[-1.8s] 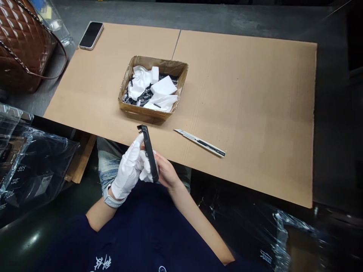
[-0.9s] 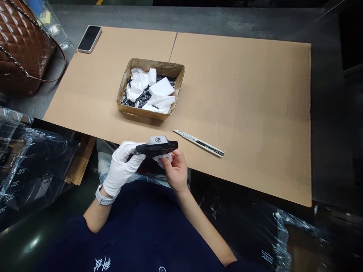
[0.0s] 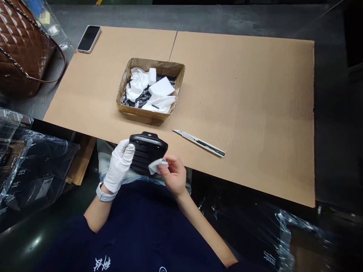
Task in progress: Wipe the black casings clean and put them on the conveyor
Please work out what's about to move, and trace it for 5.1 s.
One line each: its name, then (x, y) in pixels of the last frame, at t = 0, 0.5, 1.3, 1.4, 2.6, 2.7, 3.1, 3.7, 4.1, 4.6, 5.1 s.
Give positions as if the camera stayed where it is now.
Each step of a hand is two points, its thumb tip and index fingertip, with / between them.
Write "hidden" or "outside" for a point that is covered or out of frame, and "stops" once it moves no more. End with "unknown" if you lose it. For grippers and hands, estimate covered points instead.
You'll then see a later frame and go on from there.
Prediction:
black ribbed plastic casing: (147, 153) (148, 156) (145, 161) (145, 162) (144, 163) (146, 165) (143, 166) (149, 172) (149, 176) (149, 183) (151, 179)
white wiping cloth: (158, 165) (163, 157) (159, 159) (158, 158) (157, 154) (161, 155) (151, 161) (162, 168) (160, 169) (154, 175) (153, 173)
left hand: (133, 143)/(138, 143) (141, 156)/(140, 155) (145, 162)/(146, 161) (145, 161)/(146, 162) (152, 167)/(141, 169) (151, 168)/(139, 172) (151, 167)/(143, 170) (155, 175)/(140, 176) (154, 177)/(140, 178) (155, 191)/(144, 185) (153, 181)/(148, 178)
right hand: (156, 163)/(157, 158) (161, 153)/(154, 138) (153, 156)/(153, 154) (151, 156)/(151, 153) (157, 150)/(146, 159) (160, 149)/(144, 158) (148, 154)/(137, 161) (153, 156)/(147, 157) (153, 162)/(147, 167) (146, 172)/(147, 175) (146, 163)/(146, 166)

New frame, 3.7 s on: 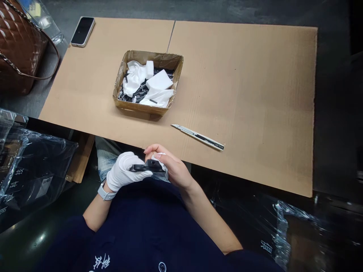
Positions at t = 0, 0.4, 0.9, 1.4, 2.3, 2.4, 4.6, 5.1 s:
black ribbed plastic casing: (148, 168) (147, 172) (148, 179) (150, 175) (136, 161) (137, 164) hidden (132, 157)
white wiping cloth: (161, 163) (159, 164) (153, 170) (151, 169) (148, 167) (149, 167) (131, 146) (128, 149)
left hand: (154, 171)/(138, 172) (153, 173)/(138, 175) (154, 186)/(143, 181) (151, 177)/(147, 174) (135, 147)/(147, 144) (132, 146)/(146, 143) unknown
right hand: (151, 152)/(145, 153) (151, 158)/(145, 163) (144, 169)/(145, 171) (144, 159)/(145, 162) (151, 145)/(150, 147) (152, 142)/(151, 145) (130, 162)/(122, 147) (135, 154)/(126, 150)

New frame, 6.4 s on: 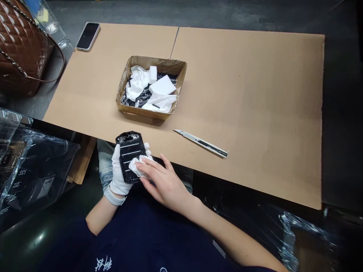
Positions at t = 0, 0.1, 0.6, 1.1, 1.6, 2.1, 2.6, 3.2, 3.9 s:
black ribbed plastic casing: (131, 156) (131, 155) (132, 158) (134, 156) (135, 158) (136, 161) stops
white wiping cloth: (139, 165) (138, 167) (136, 164) (133, 164) (139, 168) (136, 157) (138, 162) (141, 158) (132, 152)
left hand: (119, 144)/(137, 141) (119, 143)/(137, 140) (120, 145)/(134, 140) (122, 145)/(138, 142) (124, 144)/(140, 141) (125, 145)/(133, 146) (123, 146)/(134, 145) (126, 147)/(138, 146) (123, 150)/(130, 144)
right hand: (141, 180)/(135, 173) (139, 182)/(132, 174) (140, 173)/(132, 167) (139, 174)/(130, 169) (144, 169)/(134, 167) (141, 162)/(132, 159) (146, 164)/(135, 162) (146, 164)/(136, 161) (140, 160)/(131, 156)

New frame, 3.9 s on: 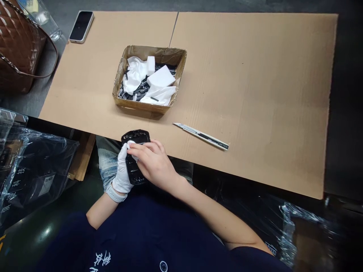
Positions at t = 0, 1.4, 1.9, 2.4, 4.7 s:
black ribbed plastic casing: (136, 157) (138, 161) (139, 161) (137, 159) (162, 153)
white wiping cloth: (132, 147) (138, 149) (136, 149) (138, 148) (172, 173)
left hand: (122, 146)/(129, 139) (127, 147)/(133, 144) (124, 147)/(132, 145) (125, 146)/(133, 142) (171, 165)/(164, 157)
right hand: (139, 155)/(130, 151) (144, 157)/(136, 157) (143, 156)/(136, 159) (144, 155)/(135, 155) (199, 172)/(169, 164)

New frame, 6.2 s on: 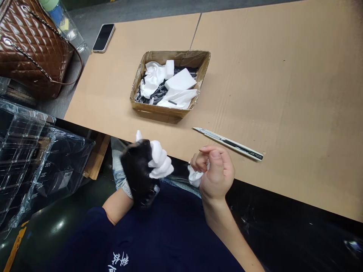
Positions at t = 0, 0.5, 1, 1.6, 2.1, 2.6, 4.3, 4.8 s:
black ribbed plastic casing: (139, 173) (181, 173) (181, 167) (175, 164) (165, 157) (157, 151) (158, 150) (168, 147)
white wiping cloth: (195, 175) (210, 180) (199, 184) (210, 183) (166, 187) (189, 169) (175, 180) (189, 192)
left hand: (135, 133)/(151, 161) (184, 180)/(174, 178) (176, 172)/(180, 170) (167, 167)/(166, 161) unknown
right hand: (218, 151)/(200, 153) (194, 180)/(188, 170) (206, 169)/(193, 163) (209, 169)/(210, 157) (149, 192)/(141, 186) (183, 172)/(173, 177) (159, 179)/(161, 174) (189, 152)/(172, 169)

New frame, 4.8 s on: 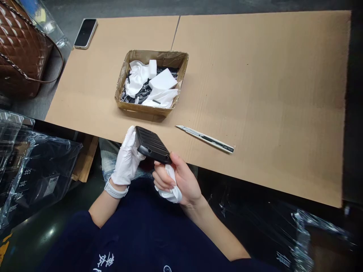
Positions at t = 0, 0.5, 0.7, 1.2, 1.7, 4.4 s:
black ribbed plastic casing: (152, 145) (151, 144) (150, 142) (147, 138) (145, 138) (140, 138)
white wiping cloth: (171, 188) (167, 181) (164, 181) (151, 172) (150, 169) (155, 157)
left hand: (134, 134)/(136, 124) (136, 136)/(137, 124) (137, 136)/(135, 121) (135, 136)/(136, 128) (134, 135)/(135, 131) (136, 136)/(135, 141)
right hand: (170, 150)/(156, 166) (162, 152)/(150, 168) (161, 154)/(155, 168) (147, 153)/(146, 150) (166, 143)/(148, 161) (188, 145)/(157, 154)

